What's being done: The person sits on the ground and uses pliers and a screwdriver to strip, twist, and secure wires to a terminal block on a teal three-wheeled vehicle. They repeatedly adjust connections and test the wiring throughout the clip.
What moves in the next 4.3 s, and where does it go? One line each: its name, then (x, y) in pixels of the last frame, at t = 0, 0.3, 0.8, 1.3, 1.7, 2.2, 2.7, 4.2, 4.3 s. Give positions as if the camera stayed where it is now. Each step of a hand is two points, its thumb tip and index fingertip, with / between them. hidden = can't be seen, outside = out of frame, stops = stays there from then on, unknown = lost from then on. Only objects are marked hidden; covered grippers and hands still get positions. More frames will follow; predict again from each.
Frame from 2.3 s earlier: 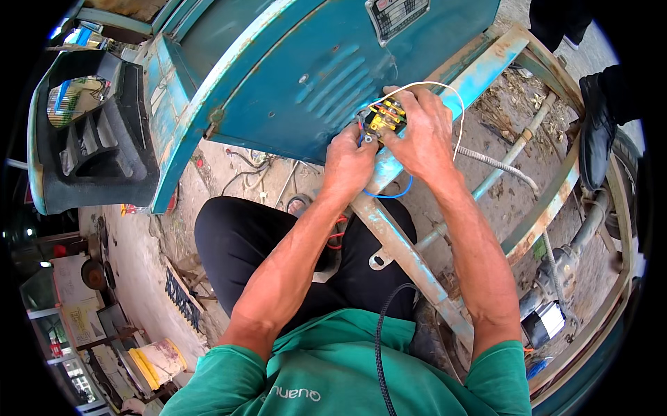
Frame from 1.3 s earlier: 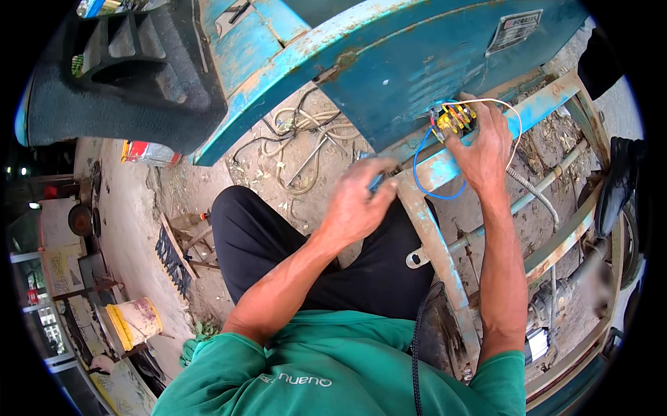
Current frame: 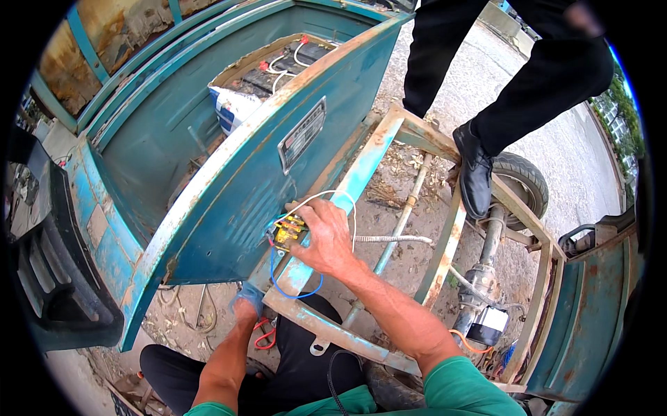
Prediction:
yellow terminal block with wires: (289, 230) (287, 232) (292, 227) (298, 222) (299, 219) (295, 223) (294, 223) (289, 226) (289, 226)
blue plastic bag: (248, 297) (248, 300) (249, 304) (254, 301) (254, 301) (255, 301) (253, 298) (234, 314) (234, 314)
left hand: (256, 298)/(251, 299) (263, 300)/(258, 291) (263, 297)/(262, 291) (245, 310)/(253, 312) (239, 310)/(249, 309) (249, 315)/(253, 313) (249, 308)/(250, 309) (271, 278)/(274, 266) (270, 276)/(273, 265)
right hand: (295, 242)/(292, 207) (295, 243)/(292, 208) (299, 237)/(294, 204) (302, 230)/(297, 198) (303, 227)/(297, 196) (301, 231)/(295, 200) (299, 233)/(296, 200) stops

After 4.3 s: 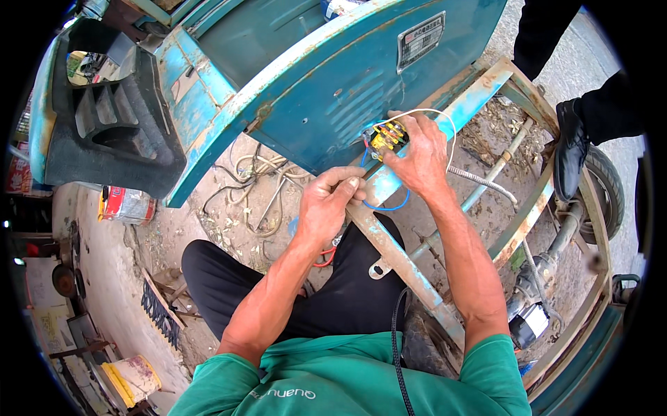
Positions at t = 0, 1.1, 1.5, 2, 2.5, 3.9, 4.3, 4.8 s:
left hand: (354, 181)/(359, 172) (368, 157)/(366, 158) (366, 156)/(362, 155) (366, 156)/(363, 157) (366, 157)/(364, 156) (368, 155)/(362, 152) stops
right hand: (390, 150)/(395, 114) (387, 148)/(392, 116) (387, 148)/(392, 116) (387, 148)/(392, 114) (388, 149)/(392, 116) (387, 149)/(392, 115) (389, 150)/(391, 115) (390, 161)/(389, 148)

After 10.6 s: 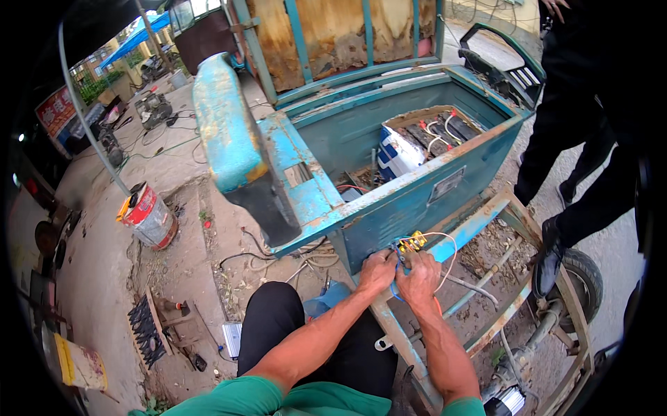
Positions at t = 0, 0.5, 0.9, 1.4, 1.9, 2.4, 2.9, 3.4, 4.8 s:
left hand: (394, 252)/(393, 256) (391, 251)/(387, 256) (391, 251)/(388, 258) (387, 256)/(389, 254) (329, 307)/(329, 299) (311, 312)/(310, 314) (319, 337)/(312, 334) (301, 321)/(299, 321) (317, 336)/(309, 333)
right hand: (399, 264)/(405, 258) (398, 265)/(404, 259) (400, 264)/(406, 262) (408, 261)/(410, 255) (420, 257)/(423, 252) stops

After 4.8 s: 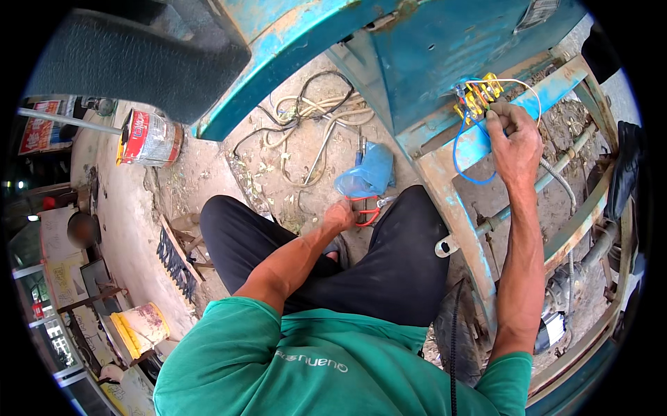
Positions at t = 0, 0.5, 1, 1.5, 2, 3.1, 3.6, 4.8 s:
T-handle socket wrench: hidden hidden hidden (329, 218) (428, 231) (583, 197) (558, 185) (551, 225)
left hand: (358, 213)/(349, 210) (363, 217)/(355, 218) (365, 219)/(355, 216) (324, 225)/(319, 232) (356, 310)/(354, 298) (553, 243)/(544, 227) (541, 242)/(526, 229) (533, 292)/(531, 288)
right hand: (493, 116)/(495, 110) (492, 117)/(494, 112) (490, 119)/(493, 113) (486, 121)/(488, 112) (496, 157)/(498, 144) (351, 293)/(378, 297) (417, 317)/(433, 321) (537, 302)/(564, 274)

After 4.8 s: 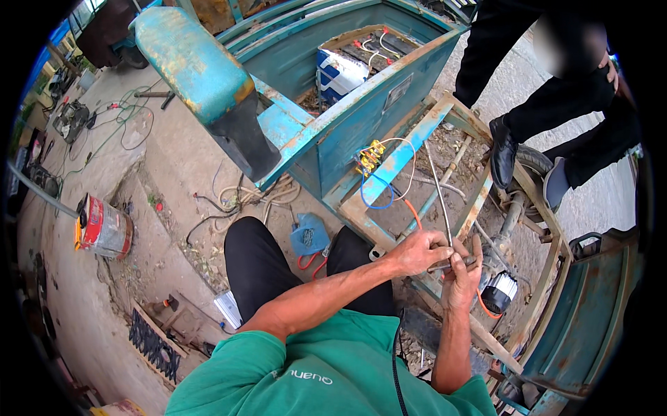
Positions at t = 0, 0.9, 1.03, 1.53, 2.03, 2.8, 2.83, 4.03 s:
T-handle socket wrench: (442, 211) (422, 214) (421, 213) (419, 202) (417, 197) stops
left hand: (449, 253)/(449, 254) (360, 175)/(356, 170) (360, 173)/(359, 167) (360, 172)/(357, 167) (360, 172)/(358, 168) (359, 170)/(358, 167) (359, 170)/(358, 167) (359, 162)/(357, 167)
right hand: (455, 256)/(473, 237) (461, 241)/(465, 219) (458, 238)/(461, 214) (457, 224)/(457, 200) (452, 230)/(439, 210) (449, 223)/(430, 206) (449, 223)/(432, 203) (438, 200)/(434, 206)

